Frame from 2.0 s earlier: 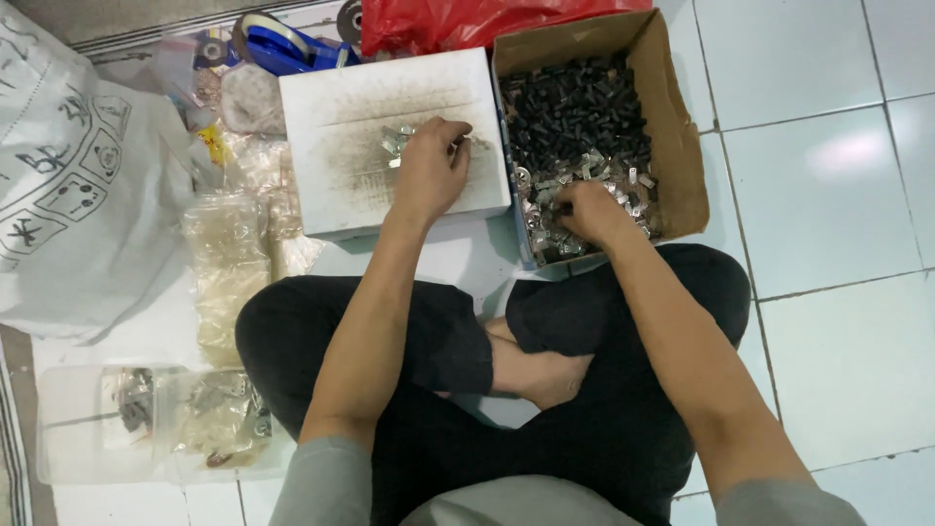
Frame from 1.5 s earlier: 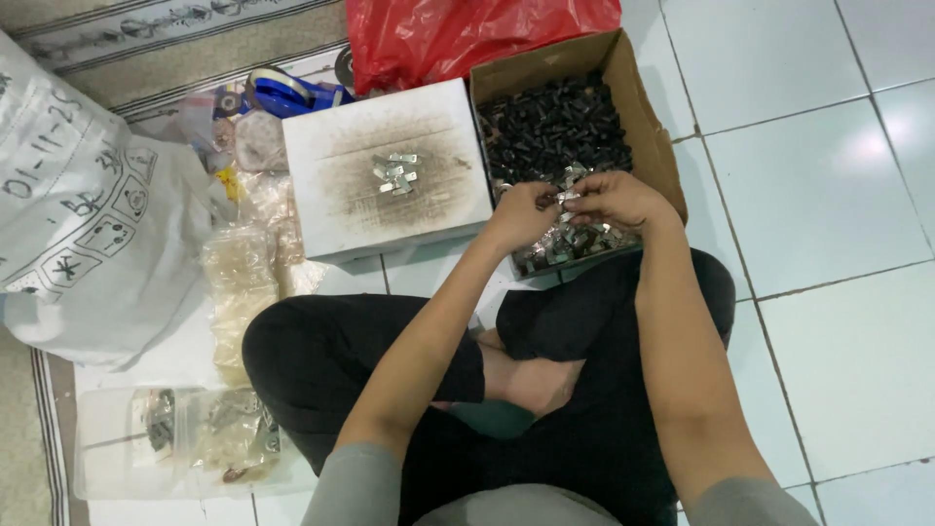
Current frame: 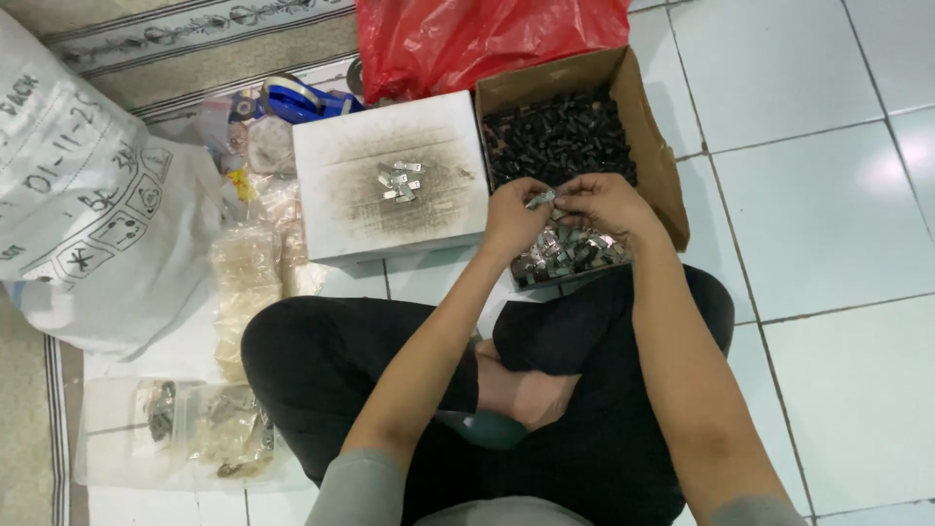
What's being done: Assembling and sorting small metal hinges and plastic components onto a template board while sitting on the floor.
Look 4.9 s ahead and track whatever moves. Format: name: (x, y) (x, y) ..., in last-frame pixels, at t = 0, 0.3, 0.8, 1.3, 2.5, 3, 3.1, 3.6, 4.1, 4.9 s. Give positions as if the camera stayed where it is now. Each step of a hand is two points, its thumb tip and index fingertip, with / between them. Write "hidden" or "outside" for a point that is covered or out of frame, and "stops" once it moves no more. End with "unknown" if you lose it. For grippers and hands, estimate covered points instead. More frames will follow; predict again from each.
small clear plastic bag: hidden hidden hidden hidden hidden hidden (303, 216) (341, 218) (403, 250) (443, 267)
bunch of small metal hinges: (542, 199) (438, 183) (405, 176) hidden hidden hidden hidden hidden hidden hidden
left hand: (548, 207)/(546, 192) (434, 191)/(439, 176) (382, 179)/(393, 163) (372, 199)/(373, 175) (288, 196)/(285, 188) (300, 201)/(302, 198) (291, 203)/(290, 197) (325, 224)/(325, 206) (385, 246)/(391, 238) (447, 266)/(444, 261)
right hand: (559, 203)/(562, 195) (451, 185)/(455, 176) (418, 178)/(416, 166) (436, 176)/(421, 159) (420, 180)/(415, 171) (420, 182)/(413, 171) (420, 181)/(412, 169) (412, 193)/(414, 187) (410, 238)/(413, 241) (439, 263)/(444, 260)

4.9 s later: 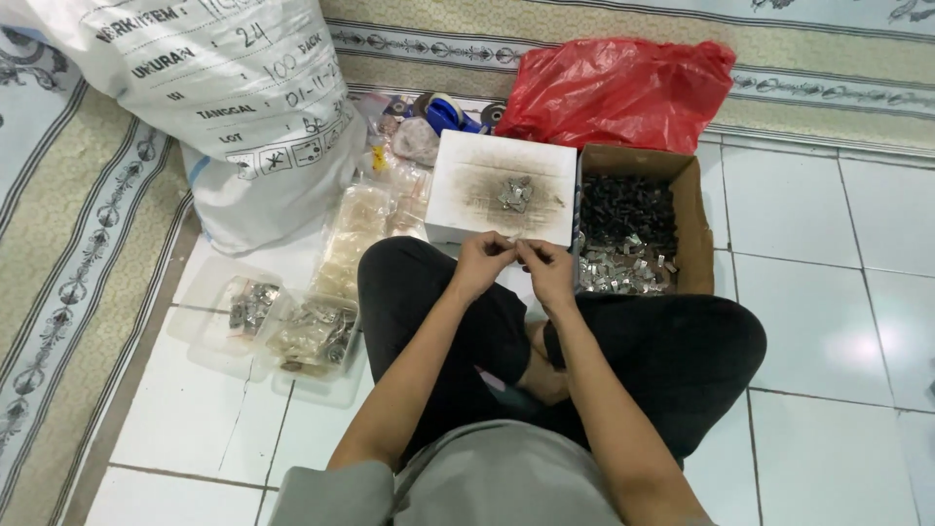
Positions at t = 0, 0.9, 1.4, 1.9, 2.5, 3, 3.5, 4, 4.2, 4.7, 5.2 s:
small clear plastic bag: (516, 250) (508, 184) (488, 170) (484, 171) (466, 159) (468, 173) stops
left hand: (518, 251)/(515, 248) (521, 196)/(520, 160) (499, 181)/(490, 155) (495, 187)/(490, 150) (480, 165)/(472, 142) (481, 181)/(470, 162) stops
right hand: (517, 243)/(519, 245) (525, 179)/(522, 176) (507, 166)/(505, 157) (499, 164)/(501, 158) (511, 173)/(519, 168) (490, 198)/(493, 193) (498, 181)/(496, 179) (499, 170)/(503, 161) (494, 165)/(497, 157) (484, 166)/(486, 157) (480, 166)/(479, 157)

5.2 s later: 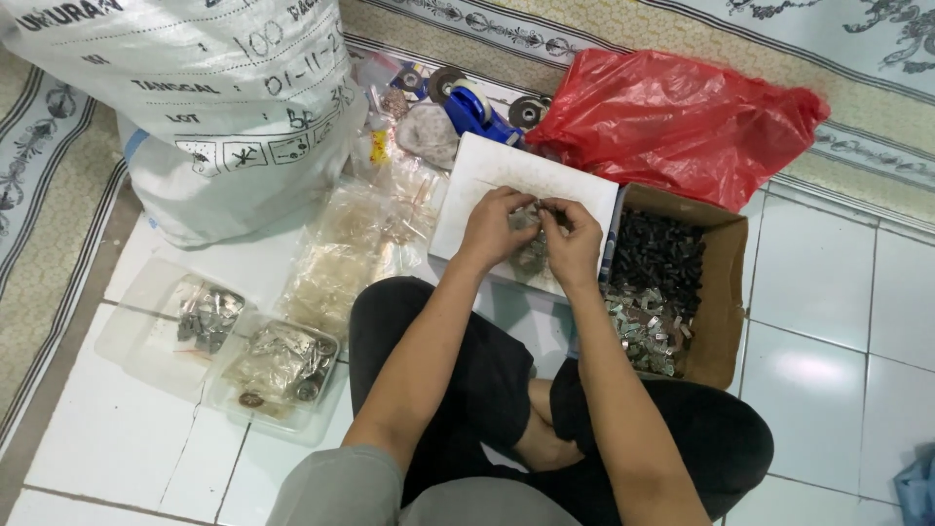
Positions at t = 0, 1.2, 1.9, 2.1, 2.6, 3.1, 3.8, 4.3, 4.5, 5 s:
small silver metal hinge: hidden hidden hidden (564, 193) (536, 194) (532, 194) hidden hidden hidden hidden
left hand: (540, 231)/(532, 202) (534, 226)/(524, 196) (533, 229)/(525, 193) (532, 229)/(526, 194) (534, 227)/(522, 194) (534, 227)/(524, 194) (535, 220)/(523, 190) (531, 213)/(514, 188) (532, 215)/(515, 190) (534, 220)/(521, 191)
right hand: (543, 214)/(543, 203) (528, 245)/(550, 207) (556, 221)/(554, 209) (562, 198)/(571, 180) (540, 198)/(543, 187) (530, 207)/(531, 199) (561, 203)/(557, 189) (525, 228)/(522, 216) (538, 237)/(524, 220) (540, 239)/(529, 226)

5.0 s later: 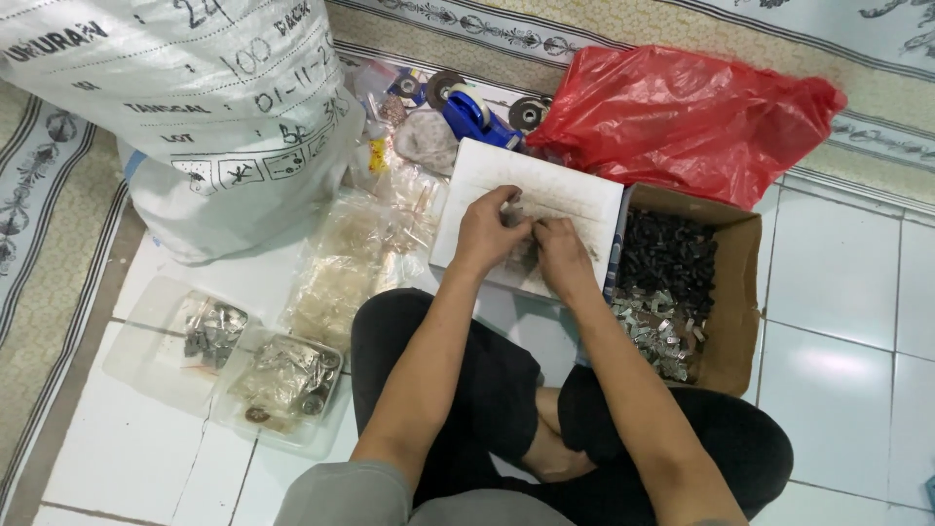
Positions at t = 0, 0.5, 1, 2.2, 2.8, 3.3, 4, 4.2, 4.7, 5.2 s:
small silver metal hinge: hidden (564, 183) (525, 190) hidden hidden hidden hidden hidden hidden hidden
right hand: (542, 243)/(530, 230) (562, 197)/(574, 179) (525, 201)/(532, 187) (560, 216)/(562, 201) (543, 254)/(543, 244) (545, 250)/(548, 245) (544, 211)/(537, 205) (538, 204)/(529, 191) (520, 237)/(520, 218) (539, 238)/(537, 224)

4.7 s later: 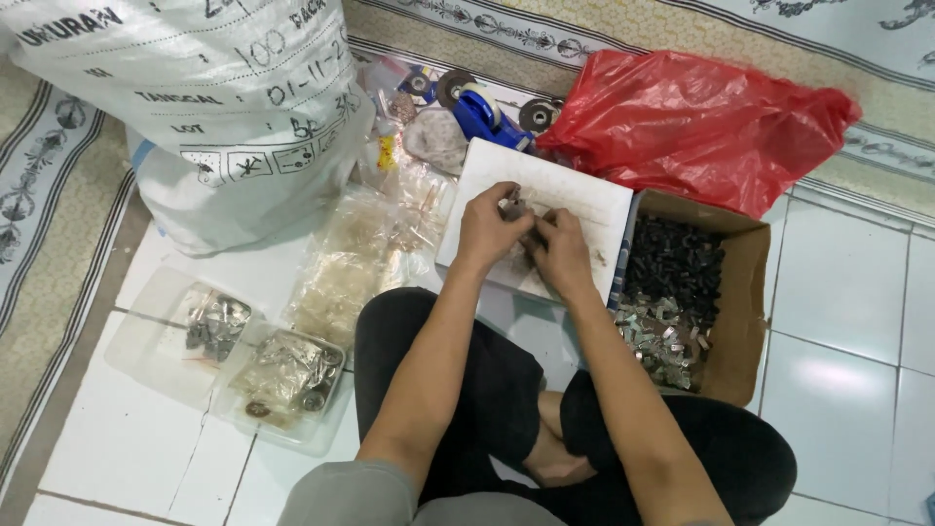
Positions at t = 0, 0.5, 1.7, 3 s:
right hand: (527, 240)/(527, 222) (546, 242)/(544, 228) (548, 248)/(544, 233) (539, 210)/(540, 201)

